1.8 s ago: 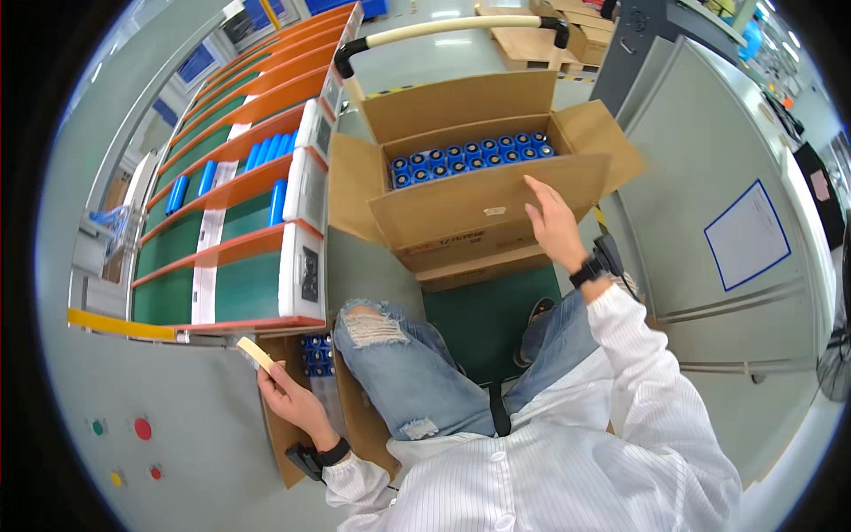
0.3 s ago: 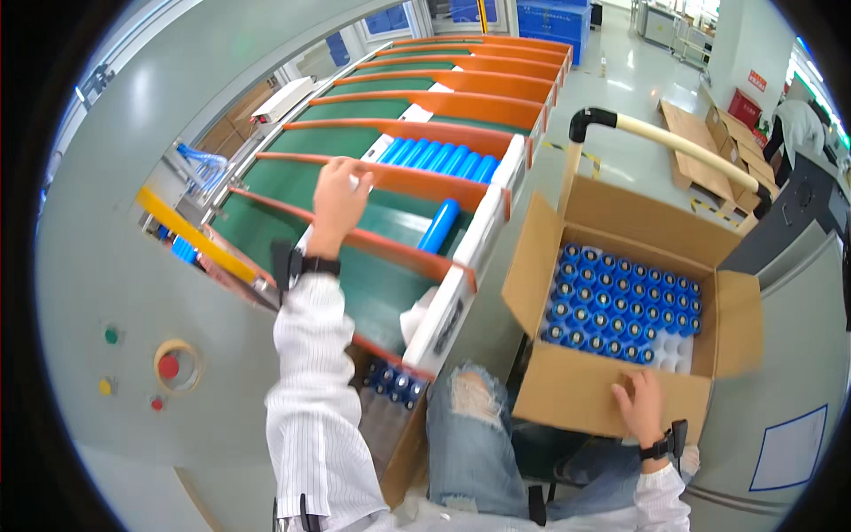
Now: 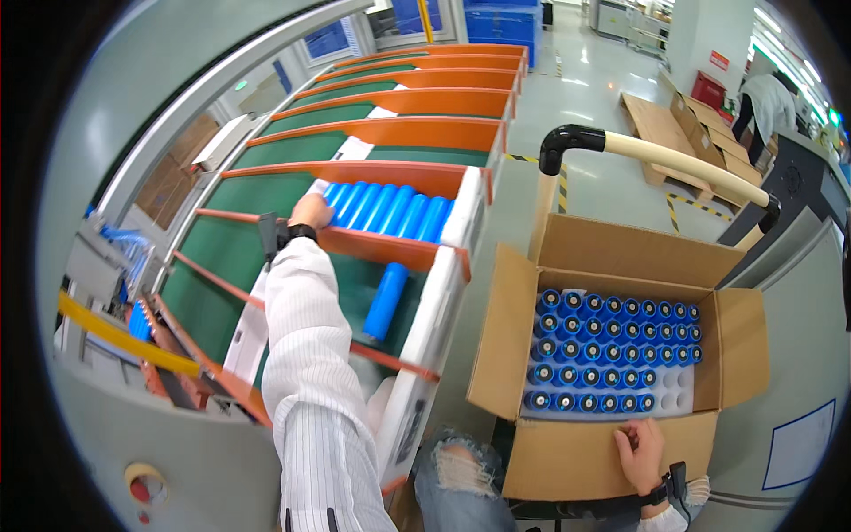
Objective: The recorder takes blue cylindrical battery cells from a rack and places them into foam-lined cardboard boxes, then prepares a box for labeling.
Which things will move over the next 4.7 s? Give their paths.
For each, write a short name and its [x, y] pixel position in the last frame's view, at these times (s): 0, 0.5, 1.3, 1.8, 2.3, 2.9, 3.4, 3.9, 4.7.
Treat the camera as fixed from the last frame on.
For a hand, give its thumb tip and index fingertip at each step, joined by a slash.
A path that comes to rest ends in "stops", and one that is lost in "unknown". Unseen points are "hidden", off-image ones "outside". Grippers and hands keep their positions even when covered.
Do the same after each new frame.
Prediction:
blue battery cell: [330, 198] [317, 192] [381, 166] [704, 386] [670, 354] hidden hidden hidden hidden
blue battery cell: [340, 201] [331, 198] [433, 156] [735, 386] [702, 352] [702, 358] stops
blue battery cell: hidden hidden hidden hidden hidden hidden [350, 197] [340, 193] [683, 408]
blue battery cell: hidden hidden hidden hidden hidden hidden [361, 198] [355, 194] [702, 399]
left hand: [328, 210]/[324, 205] [300, 198]/[297, 196] [350, 189]/[366, 166] [687, 397]/[677, 391] [651, 373]/[654, 357] [661, 375]/[664, 352] [362, 197]/[351, 190] [372, 197]/[349, 200] [684, 423]/[676, 415]
right hand: [620, 436]/[627, 431] [623, 425]/[628, 424] [630, 430]/[635, 382] [714, 398]/[718, 379] [683, 369]/[681, 367] [675, 382]/[680, 356] [657, 395]/[667, 367] [669, 395]/[678, 379] [693, 406]/[682, 385]

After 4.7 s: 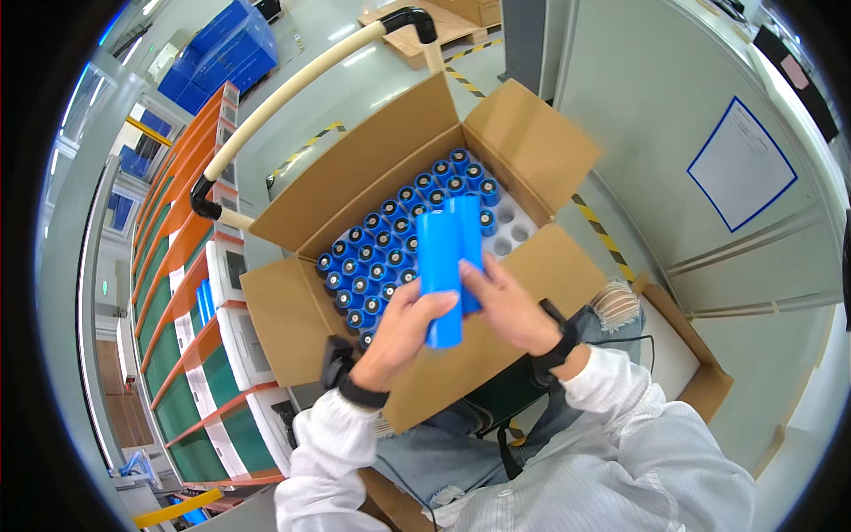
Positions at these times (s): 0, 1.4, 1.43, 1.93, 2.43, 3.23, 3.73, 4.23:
blue battery cell: [440, 278] [491, 226] [487, 231] [485, 220] [485, 220] [485, 220] hidden hidden
blue battery cell: [465, 250] [506, 240] [505, 241] [483, 254] [483, 254] [483, 254] hidden hidden
blue battery cell: hidden hidden hidden [203, 302] [208, 293] [264, 338] [495, 241] [508, 234]
blue battery cell: hidden hidden hidden [211, 297] [220, 284] [307, 322] [531, 205] [504, 201]
left hand: [447, 293]/[456, 282] [492, 247]/[474, 229] [490, 252]/[471, 232] [195, 282]/[193, 285] [222, 295]/[215, 297] [265, 375]/[285, 334] [492, 262]/[476, 248] [508, 237]/[500, 228]
right hand: [458, 265]/[453, 246] [501, 228]/[495, 204] [502, 232]/[497, 206] [516, 237]/[517, 231] [526, 240]/[529, 237] [391, 332]/[373, 307] [545, 217]/[547, 202] [507, 211]/[508, 207]

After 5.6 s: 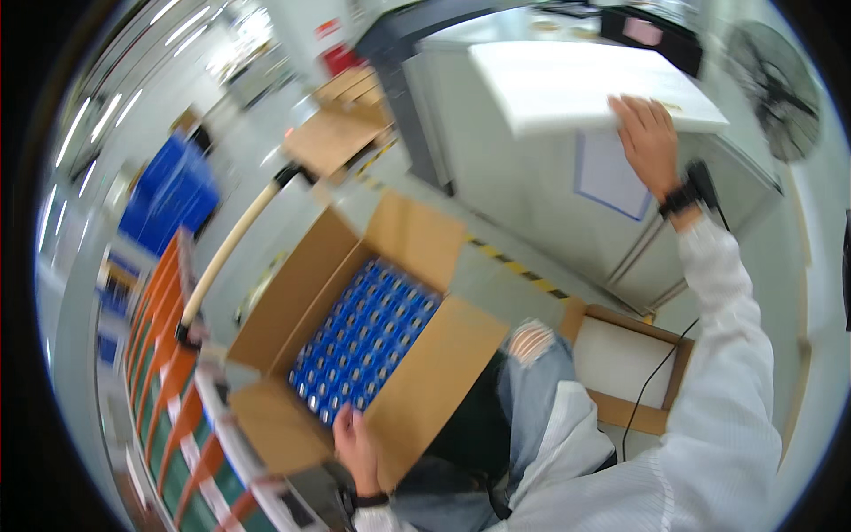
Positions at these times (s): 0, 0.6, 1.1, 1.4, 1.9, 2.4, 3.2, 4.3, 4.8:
cardboard box of batteries: [366, 339] [366, 339] [366, 339] [366, 339] [366, 339] [375, 346] [360, 339] [357, 347] [352, 360]
white foam sheet with label: [592, 86] [362, 350] [368, 352] [372, 351] [363, 349] [359, 335] [359, 335] hidden hidden
left hand: [355, 417]/[348, 407] [355, 457]/[345, 442] [364, 463]/[352, 447] [352, 464]/[348, 447] [332, 448]/[320, 444] [338, 459]/[313, 446] [328, 424]/[298, 429] [298, 420]/[298, 418] [310, 473]/[303, 474]
right hand: [624, 126]/[611, 105] [439, 364]/[431, 334] [436, 363]/[442, 356] [438, 347]/[449, 324] [416, 328]/[415, 325] [423, 303]/[446, 297] [381, 213]/[388, 211] [632, 401]/[644, 388] [581, 418]/[590, 387]

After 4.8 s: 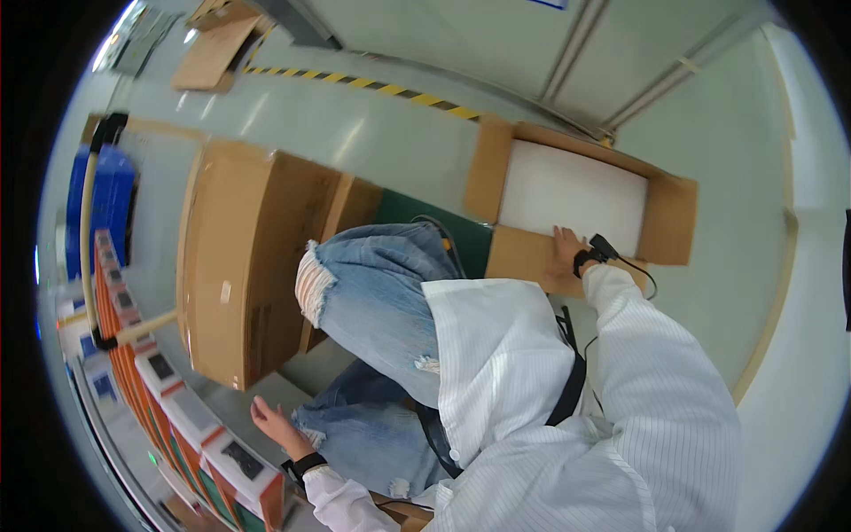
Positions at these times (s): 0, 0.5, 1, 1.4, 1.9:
cardboard box with empty foam tray: [576, 206] [536, 187] [107, 310] [132, 360] [143, 384]
plain white foam sheet: [574, 197] [573, 177] [273, 265] [130, 335] [135, 355]
left hand: [252, 403]/[252, 404] [295, 414]/[283, 411] [262, 514]/[255, 515] outside outside
right hand: [548, 267]/[555, 228] [601, 215]/[600, 205] [399, 142]/[343, 88] [195, 291]/[172, 294] [196, 313]/[156, 295]

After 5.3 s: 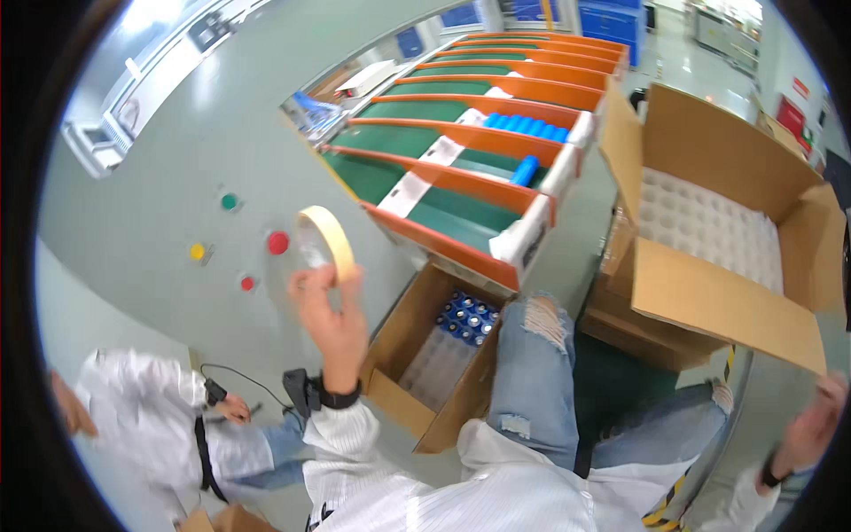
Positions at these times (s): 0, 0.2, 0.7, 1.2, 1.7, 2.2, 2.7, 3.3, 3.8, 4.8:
masking tape roll: [324, 245] [510, 280] [596, 293] [612, 304] [611, 301] [623, 304] [620, 294] [609, 279] [600, 279] [285, 257]
small strip of masking tape: hidden hidden hidden hidden hidden hidden [624, 333] [625, 309] [611, 312] [603, 376]
left hand: [346, 277]/[342, 272] [514, 328]/[511, 312] [582, 356]/[584, 330] [594, 367]/[591, 342] [591, 364]/[603, 334] [601, 362]/[607, 335] [599, 348]/[609, 321] [589, 325]/[601, 301] [589, 318]/[596, 300] [316, 278]/[302, 262]
right hand: [816, 392]/[821, 372] [607, 354]/[623, 319] [609, 337]/[618, 322] [623, 342]/[634, 330] [625, 335]/[635, 324] [622, 334]/[638, 319] [622, 345]/[635, 335] [621, 328]/[630, 314] [611, 325]/[623, 310] [603, 377]/[609, 371]

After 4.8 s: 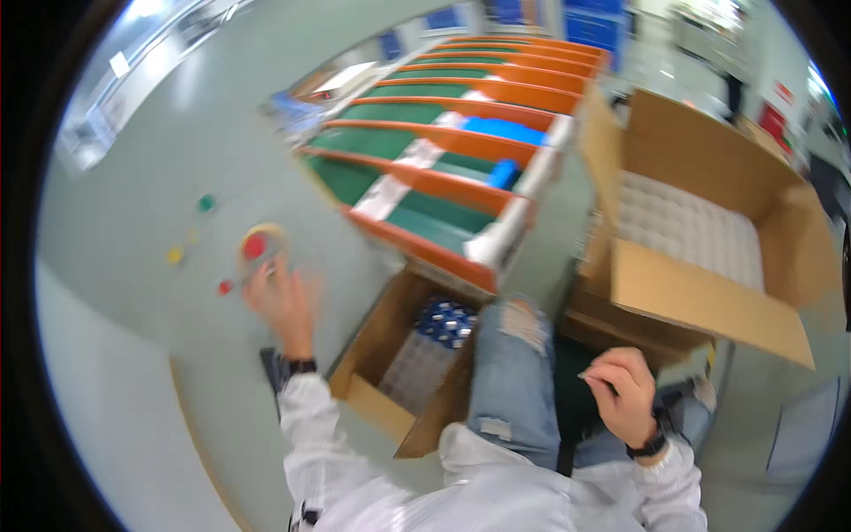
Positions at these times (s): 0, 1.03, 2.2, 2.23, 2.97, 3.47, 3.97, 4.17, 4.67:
cardboard box with empty foam tray: [698, 226] [701, 206] [694, 208] [694, 208] [694, 208] [694, 208] [694, 208] [691, 200] [686, 195]
small strip of masking tape: [584, 376] [711, 239] [727, 246] stops
black marker pen: hidden hidden hidden hidden hidden hidden [737, 317] [748, 303] [749, 251]
black marker cap: hidden hidden hidden hidden hidden hidden [682, 183] [675, 149] [667, 183]
left hand: [293, 279]/[280, 262] [614, 184]/[605, 173] [614, 276]/[607, 258] [623, 314]/[622, 298] [622, 410]/[627, 405] [631, 300]/[645, 291] [704, 206]/[712, 177] [701, 199]/[698, 150] [694, 233]/[685, 182]
right hand: [584, 377]/[590, 372] [715, 242]/[726, 234] [719, 295]/[720, 296] [684, 320]/[687, 316] [411, 468]/[366, 418] [629, 335]/[630, 322] [729, 330]/[736, 306] [749, 288]/[755, 265] [733, 238]/[734, 241]

